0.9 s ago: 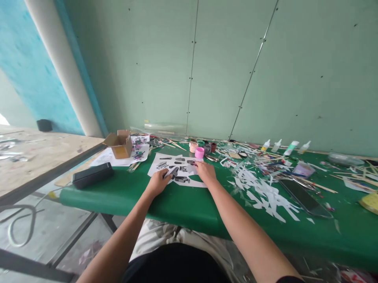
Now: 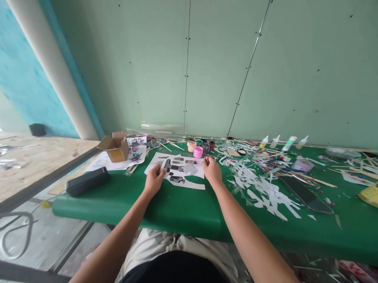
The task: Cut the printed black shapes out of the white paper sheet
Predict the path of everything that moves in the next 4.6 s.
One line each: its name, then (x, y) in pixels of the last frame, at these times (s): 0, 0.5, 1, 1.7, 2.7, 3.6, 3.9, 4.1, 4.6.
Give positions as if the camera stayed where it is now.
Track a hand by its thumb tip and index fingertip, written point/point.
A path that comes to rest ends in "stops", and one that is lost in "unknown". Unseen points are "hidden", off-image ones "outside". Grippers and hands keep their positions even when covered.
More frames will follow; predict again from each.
small printed paper cutout: (176, 165) (178, 161) (181, 164) (181, 164) (181, 171) (204, 200) stops
red and black craft knife: (207, 160) (199, 167) (202, 166) (193, 168) (193, 170) (210, 195) (222, 189) (238, 204) (239, 234)
right hand: (203, 161)/(202, 162) (199, 169)/(197, 169) (200, 167)/(199, 167) (186, 168)/(184, 165) (189, 170)/(193, 174) (209, 198)/(208, 200) (224, 193)/(221, 189) (234, 205)/(230, 200) (244, 239)/(236, 218)

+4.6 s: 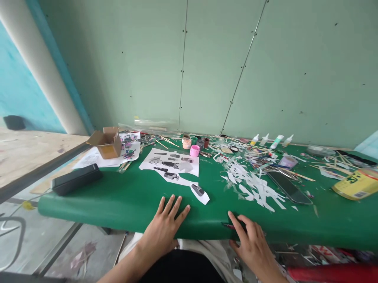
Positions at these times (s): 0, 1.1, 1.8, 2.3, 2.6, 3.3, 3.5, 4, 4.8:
small printed paper cutout: (200, 193) (197, 202) (196, 206) (196, 205) (196, 205) (196, 205) (196, 206) (195, 205) (189, 196)
red and black craft knife: (232, 227) (218, 197) (203, 198) (202, 199) (202, 200) (201, 200) (200, 200) (204, 201) (197, 201)
left hand: (178, 241)/(190, 206) (199, 221)/(201, 210) (196, 221)/(200, 207) unknown
right hand: (235, 231)/(229, 212) (220, 199)/(214, 196) (206, 199)/(201, 196) (207, 201)/(201, 197) (207, 202)/(201, 197) (208, 205)/(201, 196) (210, 206)/(202, 197) (212, 206)/(205, 199) (204, 204)/(197, 201)

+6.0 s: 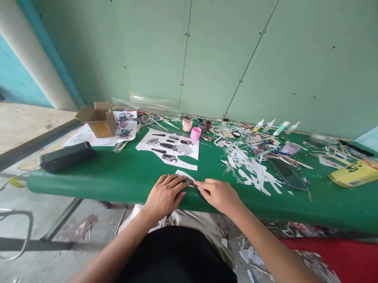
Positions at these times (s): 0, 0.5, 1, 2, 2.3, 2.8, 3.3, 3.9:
small printed paper cutout: (187, 178) (186, 178) (187, 178) (187, 179) (187, 177) (184, 174) (180, 175) (181, 183)
red and black craft knife: (194, 185) (194, 185) (196, 185) (209, 185) (201, 192) (208, 189) (209, 173) (196, 176)
left hand: (184, 191)/(189, 184) (183, 191)/(190, 186) (183, 191)/(190, 186) (184, 190)/(191, 186) (184, 188)/(189, 181) (182, 185)/(185, 178) (182, 185)/(189, 181) (182, 195)/(186, 187)
right hand: (201, 187)/(193, 183) (201, 187)/(193, 182) (203, 187)/(196, 184) (214, 187)/(207, 184) (200, 194)/(194, 183) (206, 190)/(202, 185) (211, 174)/(207, 174) (197, 177)/(190, 174)

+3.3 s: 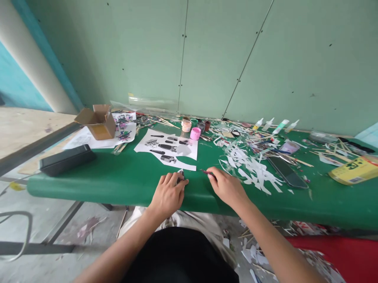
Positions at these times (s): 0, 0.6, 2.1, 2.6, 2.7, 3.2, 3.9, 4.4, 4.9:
small printed paper cutout: (180, 176) (181, 184) (182, 183) stops
red and black craft knife: (209, 173) (196, 176) (189, 177) (193, 178) (196, 178) (190, 179) (187, 178) (188, 180) (190, 181)
left hand: (182, 186)/(188, 181) (182, 196)/(186, 187) (181, 194)/(186, 189) (181, 193)/(187, 189) (176, 189)/(186, 187) (176, 191)/(185, 186) stops
right hand: (211, 175)/(207, 174) (196, 178)/(190, 175) (196, 182)/(189, 174) (200, 182)/(193, 176) (201, 180)/(194, 175) (194, 180)/(187, 177) (190, 180)/(185, 177) (194, 182)/(188, 178) (197, 184)/(191, 179)

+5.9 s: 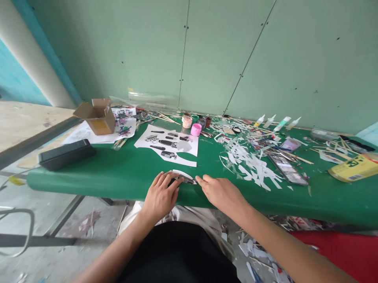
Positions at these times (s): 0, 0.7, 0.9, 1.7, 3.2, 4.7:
red and black craft knife: (196, 181) (198, 182) (199, 182) (200, 172) (200, 180) (198, 181)
left hand: (176, 186)/(184, 179) (177, 189)/(185, 183) (177, 189)/(185, 182) (178, 189)/(184, 183) (188, 191)/(195, 182) (189, 192)/(194, 181)
right hand: (205, 184)/(196, 177) (210, 190)/(198, 179) (209, 188)/(199, 180) (197, 179)/(198, 173) (205, 185)/(200, 179) (208, 193)/(198, 180)

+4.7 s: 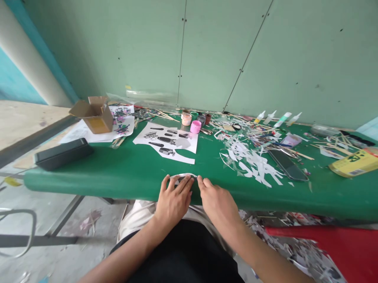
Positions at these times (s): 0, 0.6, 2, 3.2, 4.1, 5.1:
red and black craft knife: (198, 178) (200, 173) (200, 172) (191, 173) (187, 173) (187, 173)
left hand: (189, 190)/(194, 179) (188, 190)/(194, 180) (186, 191)/(192, 181) (181, 185)/(183, 181) (185, 194)/(189, 179) (186, 194)/(188, 180)
right hand: (208, 191)/(198, 178) (198, 177)/(198, 172) (198, 178)/(198, 175) (189, 175)/(189, 174) (191, 174)/(185, 170) (193, 178)/(188, 171)

